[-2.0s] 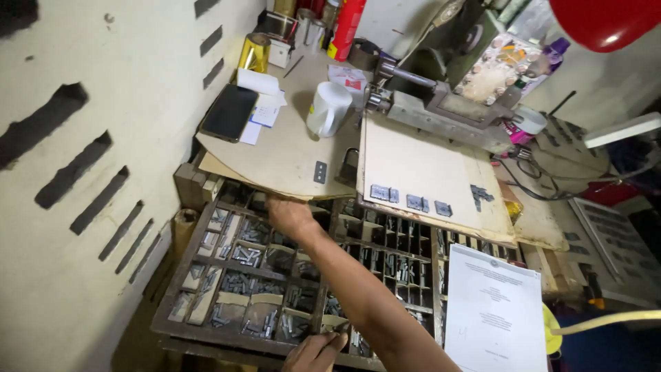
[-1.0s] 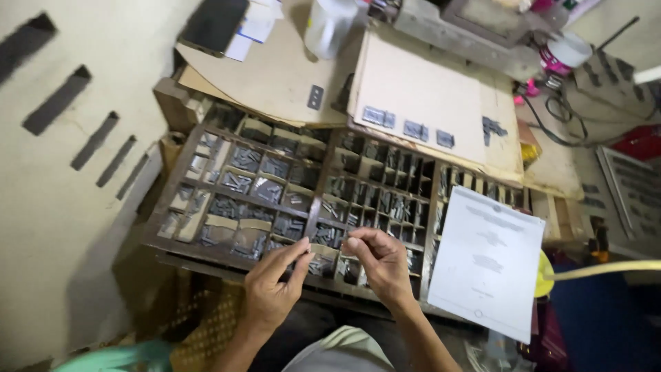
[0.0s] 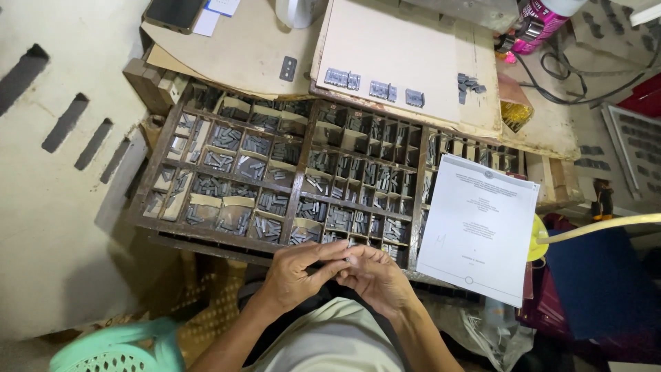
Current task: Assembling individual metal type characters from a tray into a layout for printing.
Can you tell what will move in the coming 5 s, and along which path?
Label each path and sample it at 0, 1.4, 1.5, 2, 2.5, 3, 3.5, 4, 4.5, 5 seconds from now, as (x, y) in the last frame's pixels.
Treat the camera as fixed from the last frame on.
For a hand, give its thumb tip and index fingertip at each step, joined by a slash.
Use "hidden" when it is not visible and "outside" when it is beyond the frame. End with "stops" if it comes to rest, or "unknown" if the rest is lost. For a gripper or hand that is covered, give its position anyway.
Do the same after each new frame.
small bunch of metal type: (348, 256) (352, 251) (373, 231) (436, 106) (430, 107) (433, 103) (439, 104) (449, 103) (421, 94) hidden
left hand: (346, 266)/(345, 243) (340, 265)/(348, 235) (343, 260)/(338, 215) (316, 237)/(313, 208) (312, 236)/(316, 212) (309, 238)/(317, 214) (309, 237)/(317, 216) (308, 241)/(319, 219) stops
right hand: (350, 263)/(344, 257) (351, 256)/(345, 252) (370, 235)/(366, 232) (436, 108)/(433, 106) (425, 111)/(426, 104) (430, 107)/(436, 82) (436, 106)/(439, 89) (446, 108)/(453, 89) (410, 91)/(425, 95) (431, 97)/(438, 109)

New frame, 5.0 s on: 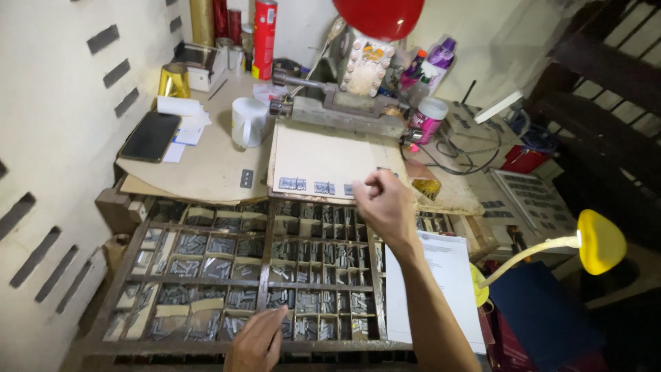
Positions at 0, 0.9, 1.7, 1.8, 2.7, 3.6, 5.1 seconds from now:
stack of printed paper sheets: (439, 287) (439, 287) (439, 287) (439, 287) (432, 285) (343, 315) (331, 313)
left hand: (283, 332)/(288, 306) (282, 327)/(288, 310) (283, 321)/(292, 309) (285, 321)/(292, 309) (284, 318)/(294, 309) (315, 331)/(316, 329) (296, 317)/(294, 300)
right hand: (359, 187)/(366, 195) (339, 319)/(346, 331) (341, 317)/(346, 328) (343, 316)/(348, 326) (483, 322)/(495, 324) (401, 345)/(398, 345) (398, 350)/(389, 344)

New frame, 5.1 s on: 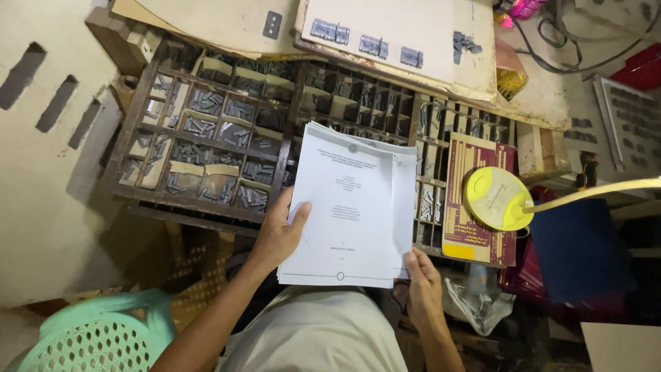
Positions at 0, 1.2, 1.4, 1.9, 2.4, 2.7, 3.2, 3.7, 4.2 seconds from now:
stack of printed paper sheets: (346, 209) (476, 203) (467, 202) (413, 169) stops
short row of metal type: hidden hidden hidden hidden hidden hidden (226, 215) (217, 178) (217, 176)
left hand: (308, 203)/(310, 186) (276, 213)/(276, 192) (265, 233)/(266, 218) (236, 241)/(240, 223) (228, 243)/(235, 226) (226, 239)/(231, 224) (232, 244)/(220, 216) (212, 196)/(210, 173) (217, 193)/(211, 171)
right hand: (409, 254)/(402, 246) (523, 236)/(529, 236) (481, 221)/(488, 217) (163, 181)/(165, 173) (157, 171)/(159, 170) (161, 165)/(164, 167) (225, 221)/(222, 218) (201, 79)/(200, 66) (190, 64)/(211, 76)

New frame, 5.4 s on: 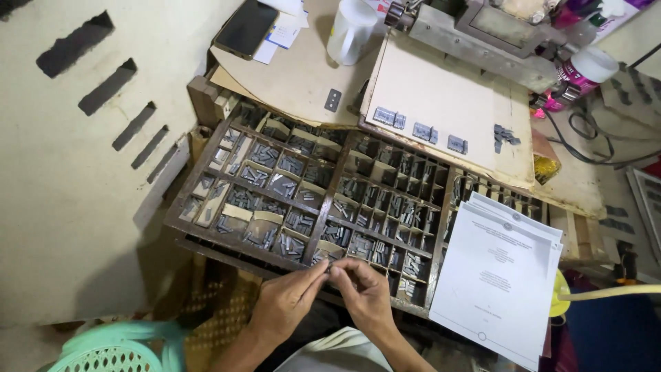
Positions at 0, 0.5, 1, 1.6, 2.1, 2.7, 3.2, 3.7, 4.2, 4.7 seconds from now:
short row of metal type: (328, 268) (293, 295) (267, 283) (292, 293) (293, 292) (310, 287) (336, 278) (329, 269) (328, 260) (325, 263)
left hand: (323, 282)/(324, 261) (287, 306)/(295, 292) (266, 289)/(267, 281) (294, 302)/(288, 276) (290, 301)/(295, 289) (305, 288)/(309, 284) (333, 280)/(335, 268) (327, 271)/(328, 265) (329, 266)/(328, 250) (328, 267)/(327, 244)
right hand: (334, 273)/(328, 268) (310, 263)/(305, 256) (268, 241)/(268, 237) (298, 290)/(293, 297) (317, 263)/(324, 258) (336, 284)/(329, 279) (345, 278)/(337, 268) (371, 265)/(369, 255) (395, 262)/(372, 287) (393, 266)/(401, 239)

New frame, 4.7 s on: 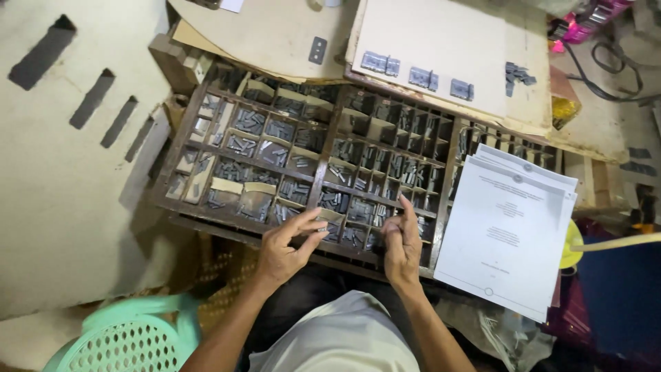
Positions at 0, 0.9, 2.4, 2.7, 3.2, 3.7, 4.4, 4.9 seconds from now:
short row of metal type: (322, 228) (321, 242) (258, 227) (237, 214) (215, 213) (233, 218) (235, 232) (185, 243)
left hand: (326, 232)/(322, 208) (322, 247)/(324, 240) (258, 236)/(260, 224) (240, 226)/(237, 214) (215, 223)/(214, 211) (236, 230)/(224, 211) (231, 247)/(234, 229) (189, 251)/(188, 243)
right hand: (395, 227)/(403, 198) (365, 220)/(360, 212) (225, 138)/(224, 145) (233, 141)/(227, 148) (214, 151)/(215, 145) (244, 213)/(238, 204) (216, 207)/(211, 201) (193, 205)/(195, 203)

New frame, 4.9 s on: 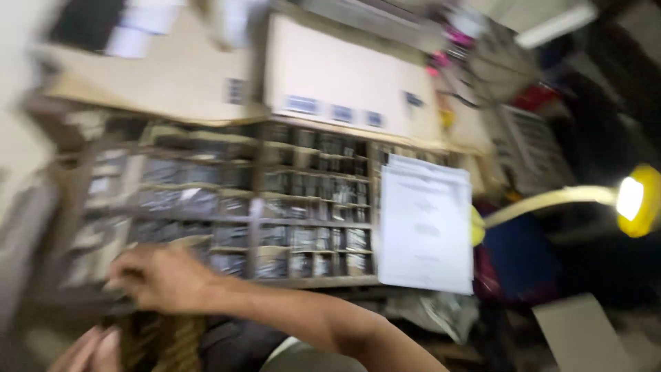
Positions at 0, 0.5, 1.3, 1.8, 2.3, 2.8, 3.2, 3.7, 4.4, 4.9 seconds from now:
short row of metal type: (108, 331) (227, 295) (328, 255) (326, 257) (324, 258) (326, 263) stops
left hand: (116, 338)/(112, 330) (238, 310)/(232, 292) (330, 257)/(330, 242) (327, 257)/(332, 240) (326, 258)/(330, 241) (332, 263)/(332, 246) stops
right hand: (113, 284)/(115, 281) (245, 281)/(242, 289) (335, 256)/(326, 253) (334, 259)/(331, 250) (344, 253)/(339, 250) (329, 260)/(322, 261) (336, 251)/(333, 252) (338, 253)/(335, 257) (336, 259)/(332, 263) (335, 260)/(330, 262)

